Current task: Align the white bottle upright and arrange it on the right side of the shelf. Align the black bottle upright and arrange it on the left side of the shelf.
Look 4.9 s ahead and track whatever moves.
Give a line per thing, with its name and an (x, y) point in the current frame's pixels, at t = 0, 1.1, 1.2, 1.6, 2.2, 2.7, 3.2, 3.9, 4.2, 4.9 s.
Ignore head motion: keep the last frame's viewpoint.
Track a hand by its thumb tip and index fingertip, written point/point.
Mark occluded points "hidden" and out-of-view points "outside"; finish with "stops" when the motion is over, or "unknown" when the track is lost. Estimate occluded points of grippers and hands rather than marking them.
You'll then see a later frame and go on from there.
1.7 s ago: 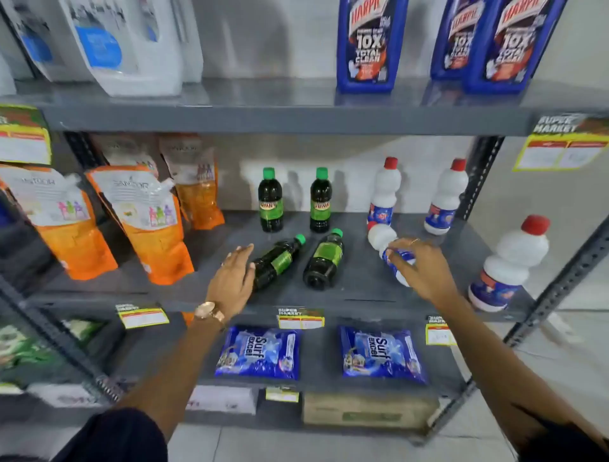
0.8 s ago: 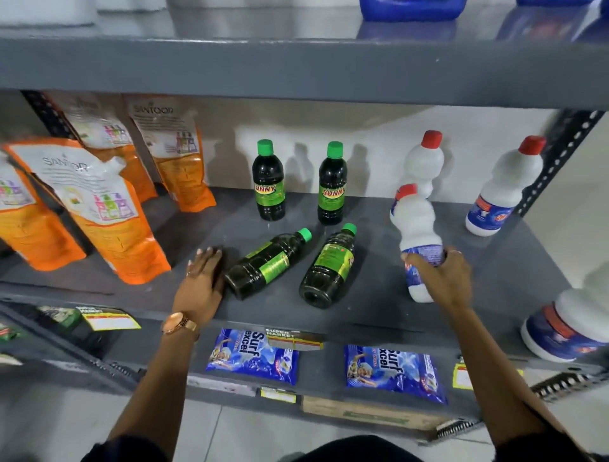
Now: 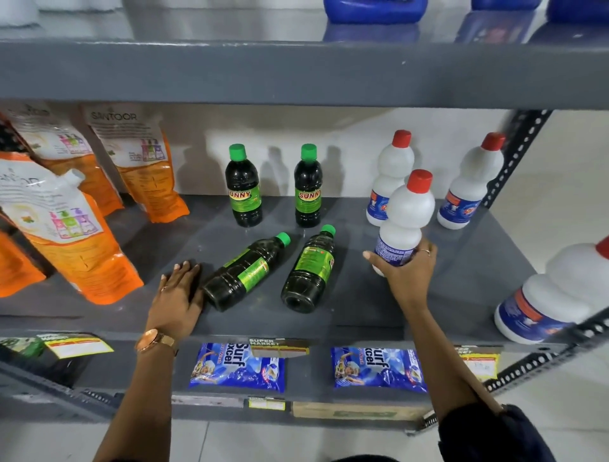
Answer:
white bottle with red cap: (404, 224) (406, 226) (406, 226) (407, 234) (431, 277) (431, 283) stops
black bottle with green cap: (309, 271) (309, 271) (309, 271) (309, 271) (309, 271) (309, 271) (309, 271) (313, 246) (305, 230) (307, 233)
right hand: (367, 255)/(403, 234) (373, 261)/(409, 245) (376, 264)/(409, 243) (383, 275)/(406, 256) (393, 323)/(418, 299) (395, 326)/(423, 302) (396, 339)/(463, 331) (289, 252)/(316, 251) (278, 253)/(313, 225) (279, 263)/(323, 241)

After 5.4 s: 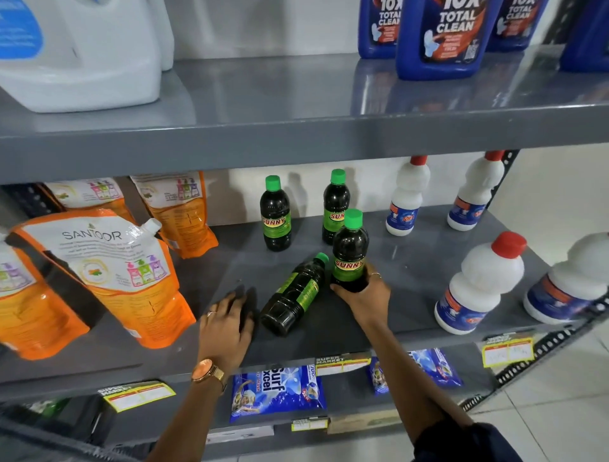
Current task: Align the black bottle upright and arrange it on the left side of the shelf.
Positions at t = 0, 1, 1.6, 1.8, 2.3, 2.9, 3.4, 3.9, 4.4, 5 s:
black bottle with green cap: (349, 251) (382, 305) stops
black bottle with green cap: (295, 294) (295, 294) (298, 286) (298, 267) (292, 263) (291, 267) (301, 308) (288, 309) (281, 310) (275, 311)
left hand: (249, 318)/(242, 300) (245, 318)/(242, 302) (238, 318)/(236, 292) (238, 318)/(235, 290) (238, 316)/(234, 290) (238, 317)/(234, 291) (247, 319)/(245, 294) (290, 369)/(273, 312) (288, 365)/(274, 326) (379, 400)/(329, 343)
right hand: (331, 286)/(350, 264) (359, 349)/(398, 334) (279, 283)/(303, 289) (274, 287)/(312, 269) (260, 295)/(304, 266) (270, 305)/(298, 278) (278, 356)/(303, 323) (346, 360)/(392, 338) (362, 349)/(390, 318) (459, 343)/(508, 316)

